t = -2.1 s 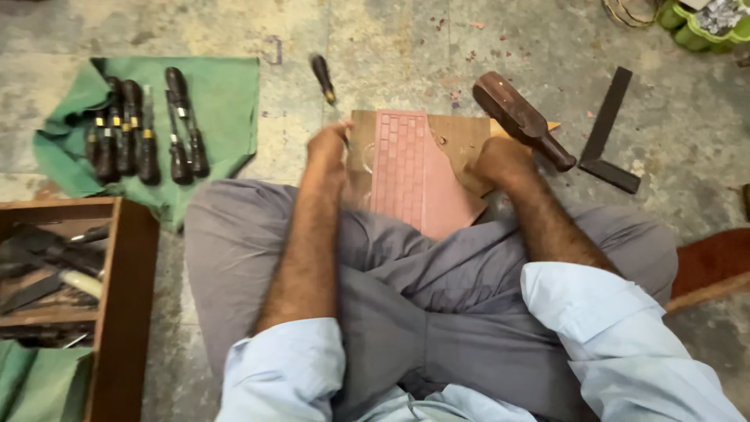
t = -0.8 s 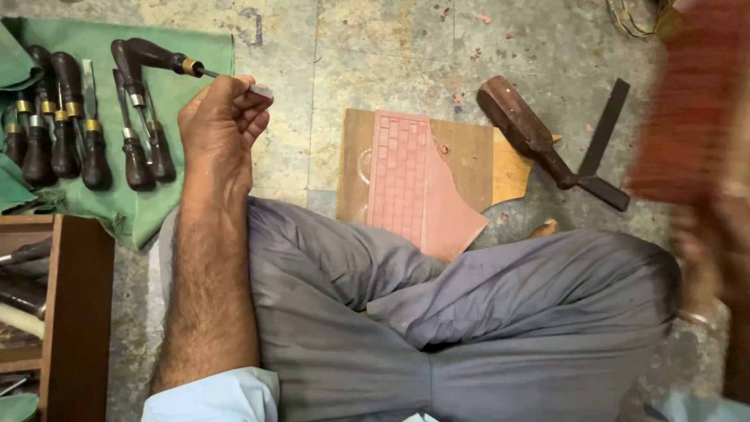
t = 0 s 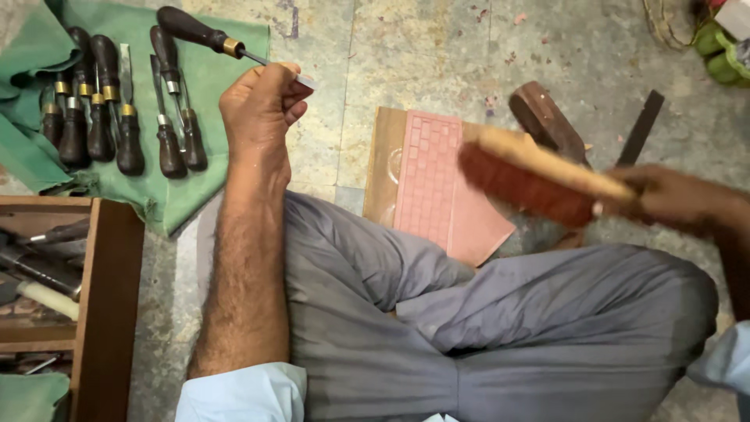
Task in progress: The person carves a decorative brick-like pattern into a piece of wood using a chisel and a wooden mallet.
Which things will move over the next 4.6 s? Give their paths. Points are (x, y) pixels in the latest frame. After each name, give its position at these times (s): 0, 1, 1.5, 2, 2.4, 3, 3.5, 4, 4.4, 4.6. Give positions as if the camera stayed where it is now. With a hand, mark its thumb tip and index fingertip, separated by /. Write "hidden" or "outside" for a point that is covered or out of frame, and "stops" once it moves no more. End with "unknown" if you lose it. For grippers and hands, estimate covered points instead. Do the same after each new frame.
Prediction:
dark-handled chisel with brass ferrule: (233, 48) (284, 36) (320, 40) (400, 90) (420, 109) (418, 117) (418, 127) stops
wooden brush with red bristles: (539, 176) (557, 70) (608, 80) (650, 117) stops
dark wooden mallet: (551, 124) (551, 124) (551, 124) (551, 132) (561, 103) (555, 84) (538, 80) (535, 84) (537, 81) (524, 94)
left hand: (286, 66)/(294, 77) (333, 85)/(333, 74) (362, 94)/(350, 76) (402, 124)/(412, 118) (424, 135)/(428, 131) (425, 140)/(427, 136) (420, 144)/(421, 140) stops
right hand: (591, 209)/(590, 201) (532, 116)/(542, 113) (584, 135)/(618, 100) (544, 164)/(577, 145) (558, 127)/(594, 94) (569, 110)/(611, 54) (559, 109)/(604, 54) (562, 112)/(604, 56) (562, 109)/(605, 54) (554, 105)/(581, 62)

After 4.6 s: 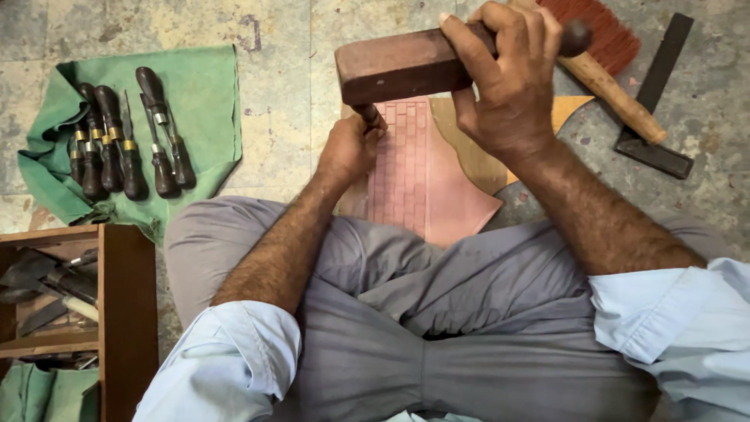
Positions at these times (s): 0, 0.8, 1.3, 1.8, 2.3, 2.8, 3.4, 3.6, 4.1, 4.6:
dark-handled chisel with brass ferrule: (371, 117) (361, 110) (328, 87) (341, 108) (342, 109) (357, 114) (362, 115) (359, 114) stops
dark wooden mallet: (445, 60) (452, 52) (492, 43) (472, 51) (459, 58) (420, 48) (430, 57) (425, 50) (431, 55) (429, 47)
left hand: (376, 131)/(379, 127) (380, 127)/(387, 121) (359, 105)/(359, 102) (366, 117)/(355, 116) (366, 119)/(359, 119) (372, 126)/(370, 124) (373, 120)/(367, 116) (373, 119)/(367, 113) (371, 117)/(364, 111) (370, 120)/(364, 103)
right hand: (464, 69)/(450, 22) (466, 78)/(465, 20) (481, 75)/(503, 17) (478, 82)/(490, 21) (470, 88)/(472, 29) (459, 83)/(447, 18) (458, 71)/(437, 18) (464, 79)/(453, 13) (472, 76)/(443, 18) (451, 72)/(450, 11)

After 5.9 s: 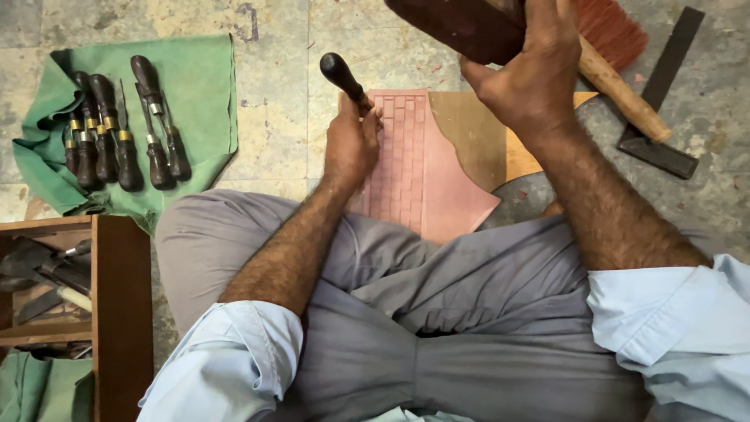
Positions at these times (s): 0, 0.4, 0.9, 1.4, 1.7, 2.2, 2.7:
dark-handled chisel with brass ferrule: (356, 94) (370, 98) (377, 106) (375, 108) (376, 105) (373, 102) (380, 100)
dark wooden mallet: (486, 26) (489, 26) (467, 38) (456, 44) (457, 43) (459, 36) (459, 43)
left hand: (375, 109)/(367, 102) (383, 111)/(375, 95) (389, 118)/(380, 109) (385, 117)/(378, 104) (385, 114)/(380, 105) (383, 113)/(377, 102) (385, 113)/(382, 96)
right hand: (480, 56)/outside (461, 49)/outside (458, 58)/(485, 14) (469, 62)/(477, 21) (454, 61)/(477, 20) (463, 58)/(482, 10) (475, 59)/(478, 12)

